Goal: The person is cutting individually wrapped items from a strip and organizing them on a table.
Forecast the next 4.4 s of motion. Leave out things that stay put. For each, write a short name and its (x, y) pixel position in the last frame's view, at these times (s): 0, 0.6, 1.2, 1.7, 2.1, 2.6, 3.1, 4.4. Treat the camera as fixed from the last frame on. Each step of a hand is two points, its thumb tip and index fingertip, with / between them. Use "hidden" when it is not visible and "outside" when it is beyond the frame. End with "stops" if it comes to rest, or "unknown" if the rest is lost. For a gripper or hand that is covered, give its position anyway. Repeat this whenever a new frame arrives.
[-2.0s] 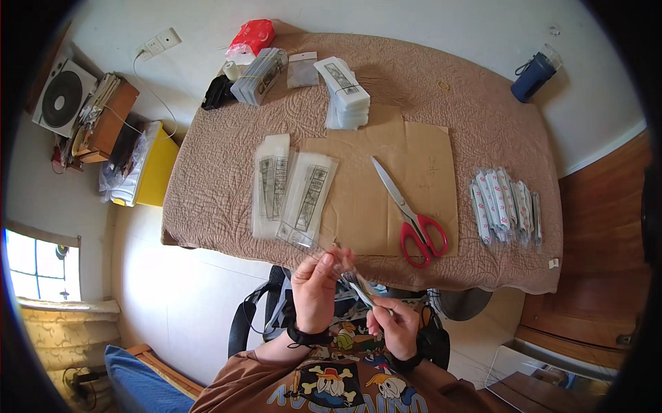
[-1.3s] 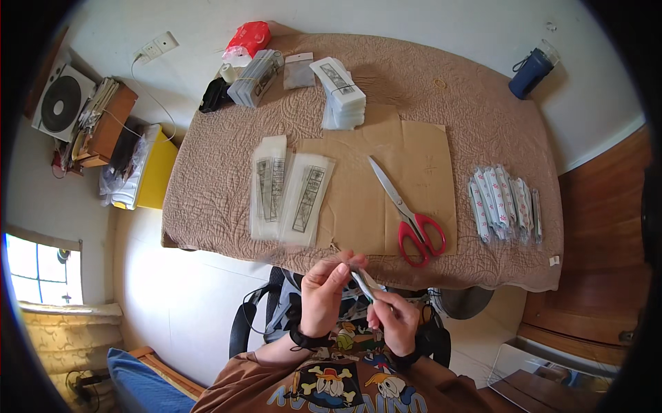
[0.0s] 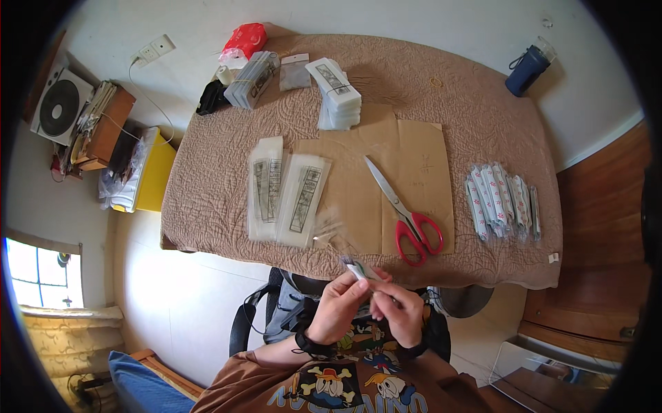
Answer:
clear bag of folded floral packets: (362, 276) (356, 279) (359, 278) (347, 276) (495, 199) (491, 192) stops
long strip of white floral packets: hidden hidden hidden hidden hidden (358, 294) (354, 311) (364, 293)
left hand: (361, 280)/(375, 273) (349, 282)/(360, 271) (354, 271)/(375, 265) (343, 267)/(366, 261) (351, 293)/(382, 286) (319, 296)/(330, 296) (349, 317)/(351, 293) (257, 244)/(272, 230)
right hand: (375, 298)/(373, 277) (383, 295)/(374, 290) (385, 296)/(382, 288) (387, 298)/(380, 290) (511, 259)/(507, 243) (458, 300)/(451, 285) (367, 321)/(368, 320) (495, 297)/(500, 275)

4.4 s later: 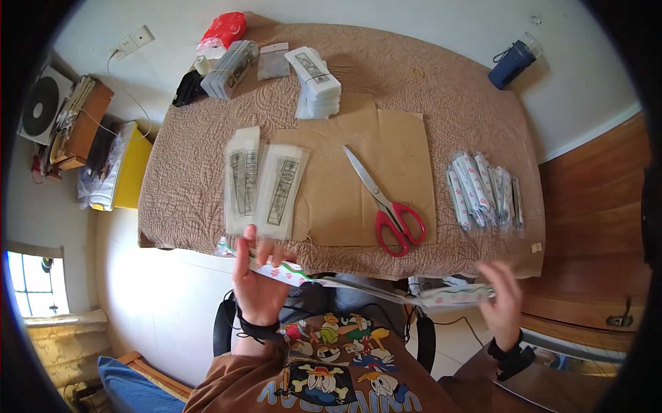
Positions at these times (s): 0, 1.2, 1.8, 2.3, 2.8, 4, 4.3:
long strip of white floral packets: (346, 286) (284, 304) (316, 278) (285, 290) (302, 294) (292, 294) (274, 307)
left hand: (235, 239)/(250, 224) (169, 240)/(182, 234) (302, 273)/(324, 243) (191, 234)/(213, 205) (206, 233)/(235, 210) (174, 234)/(189, 207) (140, 250)/(146, 221)
right hand: (479, 286)/(484, 264) (374, 337)/(359, 328) (339, 300)/(328, 325) (372, 308)/(358, 293) (403, 350)/(390, 359) (388, 316)/(376, 307) (370, 324)/(358, 313)

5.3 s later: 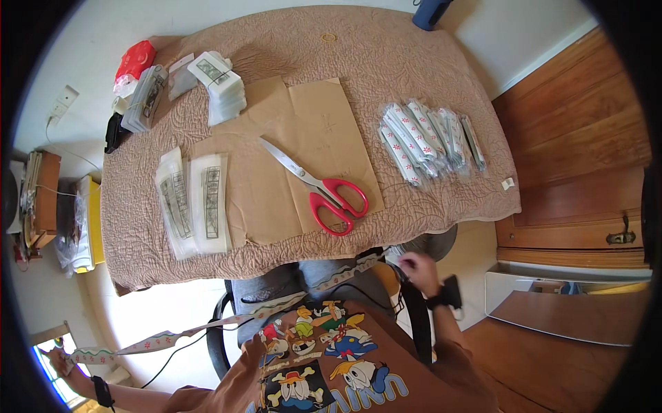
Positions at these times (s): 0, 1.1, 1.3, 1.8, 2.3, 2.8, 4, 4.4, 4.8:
long strip of white floral packets: (233, 320) (237, 323) (227, 324) (219, 328) (220, 329) (227, 324) (340, 281) (391, 314) (383, 315)
right hand: (401, 265)/(401, 260) (581, 246)/(572, 234) (585, 250)/(575, 238) (410, 267)/(408, 266) (378, 239)/(383, 230) (398, 231)/(400, 222) (438, 285)/(446, 288) (366, 311)/(353, 298) (416, 293)/(411, 287)

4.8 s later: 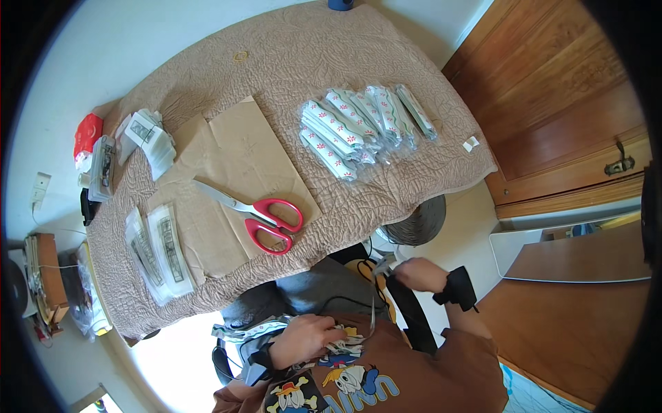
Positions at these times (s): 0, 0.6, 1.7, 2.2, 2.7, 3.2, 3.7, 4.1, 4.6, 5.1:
long strip of white floral packets: (370, 315) (362, 315) (319, 319) (321, 330) (316, 349) (203, 345) (175, 371) (183, 362) (274, 326) (316, 322)
left hand: (327, 347)/(344, 334) (317, 349)/(337, 336) (301, 374)/(313, 327) (294, 382)/(313, 346) outside (117, 394)/(122, 411) (102, 401)/(99, 402) (156, 353)/(148, 348) (337, 318)/(326, 307) (333, 327)/(328, 323)
right hand: (404, 283)/(398, 278) (401, 257)/(402, 249) (407, 230)/(402, 224) (361, 259)/(350, 250) (374, 226)/(373, 221) (368, 213)/(366, 206) (371, 204)/(370, 196) (343, 229)/(345, 216) (317, 244)/(316, 236) (301, 292)/(293, 281)

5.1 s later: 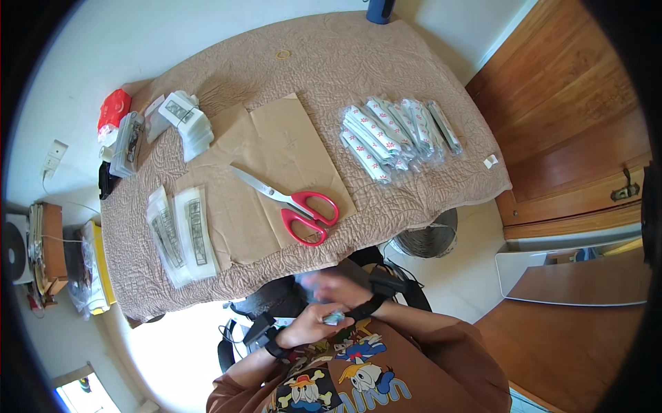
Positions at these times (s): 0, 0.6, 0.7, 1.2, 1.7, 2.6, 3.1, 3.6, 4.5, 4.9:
long strip of white floral packets: (331, 319) (297, 357) (280, 353) (223, 357) (309, 312) (366, 294) (343, 278) (344, 277) (305, 288) (296, 307)
left hand: (348, 325)/(343, 320) (311, 360)/(314, 353) (301, 367)/(304, 357) (260, 355)/(256, 346) (334, 316)/(334, 314) (369, 265)/(370, 252) (354, 262)/(361, 271) (344, 265)/(360, 274) (293, 290)/(294, 280) (308, 331)/(313, 316)
right hand: (317, 289)/(310, 278) (406, 272)/(399, 264) (408, 266)/(407, 251) (396, 226)/(397, 221) (346, 222)/(341, 214) (415, 267)/(409, 274) (388, 246)/(389, 242) (364, 272)/(371, 255) unknown

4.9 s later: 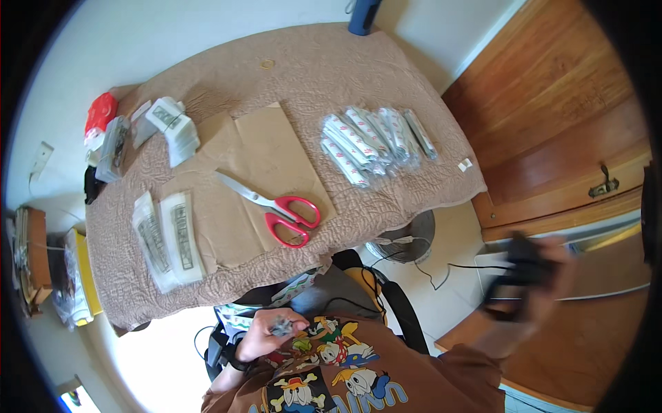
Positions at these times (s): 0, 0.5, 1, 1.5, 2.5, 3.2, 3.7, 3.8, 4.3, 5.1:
long strip of white floral packets: (283, 310) (258, 315) (270, 317) (270, 326) (272, 322) (198, 355) (223, 327) (234, 322) (267, 317) (247, 303)
left hand: (296, 333)/(300, 319) (314, 314)/(302, 298) (325, 326)/(320, 308) (349, 340)/(337, 328) (339, 334)/(349, 312) (142, 341)/(174, 368) (125, 319)/(141, 333) (136, 311)/(152, 326) (164, 297)/(184, 309) (231, 309)/(246, 285)
right hand: (539, 292)/(547, 264) (326, 292)/(325, 269) (331, 314)/(315, 296) (321, 316)/(332, 237) (324, 235)/(318, 212) (252, 352)/(229, 339) (352, 300)/(347, 294) (363, 291)/(360, 286) (445, 259)/(451, 246) (285, 301)/(290, 305)

